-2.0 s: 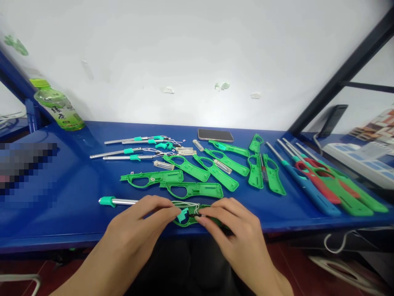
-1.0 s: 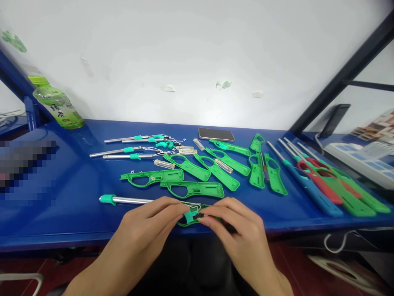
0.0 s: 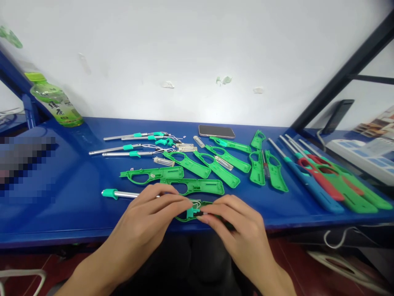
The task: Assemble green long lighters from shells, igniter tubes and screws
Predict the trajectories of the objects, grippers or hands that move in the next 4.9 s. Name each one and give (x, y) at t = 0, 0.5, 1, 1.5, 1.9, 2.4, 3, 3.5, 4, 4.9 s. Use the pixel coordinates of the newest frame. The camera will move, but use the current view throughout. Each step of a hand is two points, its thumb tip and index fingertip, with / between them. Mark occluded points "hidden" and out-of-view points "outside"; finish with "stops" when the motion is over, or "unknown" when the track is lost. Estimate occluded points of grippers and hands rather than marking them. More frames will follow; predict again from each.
left hand: (175, 206)/(193, 205) (178, 203)/(190, 202) (175, 202)/(191, 203) (184, 211)/(194, 203) (185, 212)/(194, 203) (184, 212)/(193, 203) (180, 211)/(194, 203) stops
right hand: (202, 213)/(199, 214) (202, 212)/(200, 213) (203, 212)/(200, 212) (203, 214)/(199, 211) (210, 215)/(199, 209) (206, 215)/(202, 214) (204, 214)/(200, 215) (204, 212)/(201, 214) (204, 215)/(198, 213) (209, 215)/(200, 212)

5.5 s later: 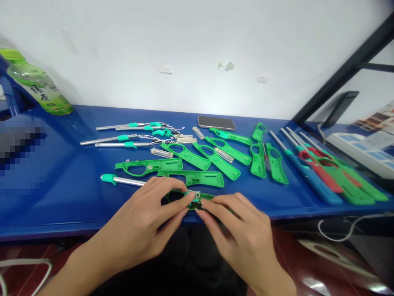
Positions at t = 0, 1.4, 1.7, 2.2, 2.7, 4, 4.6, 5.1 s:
right hand: (203, 208)/(201, 205) (208, 208)/(199, 199) (205, 219)/(200, 199) (213, 226)/(198, 200) (209, 230)/(193, 201) (207, 216)/(200, 212) (205, 207)/(200, 210) (206, 203)/(199, 203)

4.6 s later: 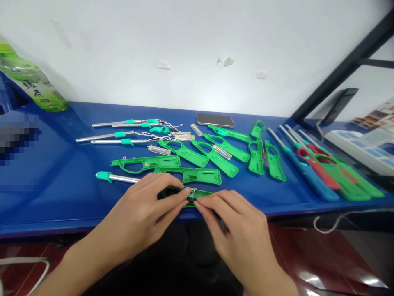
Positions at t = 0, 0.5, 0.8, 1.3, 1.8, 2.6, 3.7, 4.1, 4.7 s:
green lighter shell half with metal igniter tube: (179, 193) (178, 193) (178, 193) (178, 196) (178, 196) (182, 196) stops
teal plastic trigger: (190, 197) (188, 195) (184, 192) (183, 196) (186, 198) (187, 197) (190, 197) stops
left hand: (180, 199)/(193, 196) (179, 199)/(194, 193) (175, 201)/(190, 199) (177, 211)/(193, 204) (170, 203)/(191, 194) (169, 196)/(193, 201) (180, 188)/(185, 195) (183, 187)/(189, 193) (178, 188)/(188, 192)
right hand: (201, 203)/(197, 207) (202, 200)/(196, 200) (202, 203)/(196, 202) (202, 209)/(195, 203) (206, 208)/(201, 197) (207, 209)/(203, 191) stops

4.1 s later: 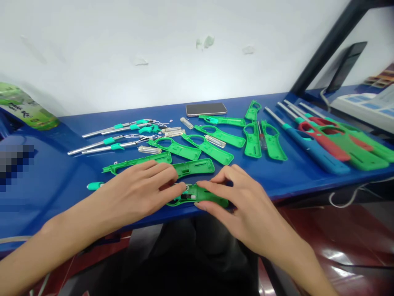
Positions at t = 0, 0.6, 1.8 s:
left hand: (170, 184)/(181, 188) (167, 185)/(180, 188) (140, 205)/(180, 197)

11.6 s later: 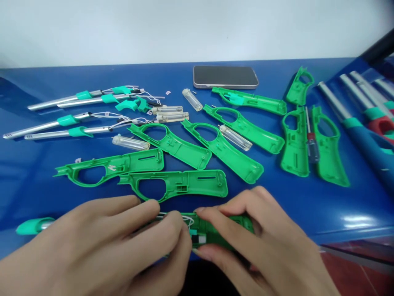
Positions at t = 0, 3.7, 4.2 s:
green lighter shell half with metal igniter tube: (175, 225) (153, 212) (153, 212)
small clear fuel tank: (192, 99) (186, 99) (183, 83)
right hand: (202, 235)/(196, 217) (182, 90)/(196, 100) (177, 78)/(178, 68)

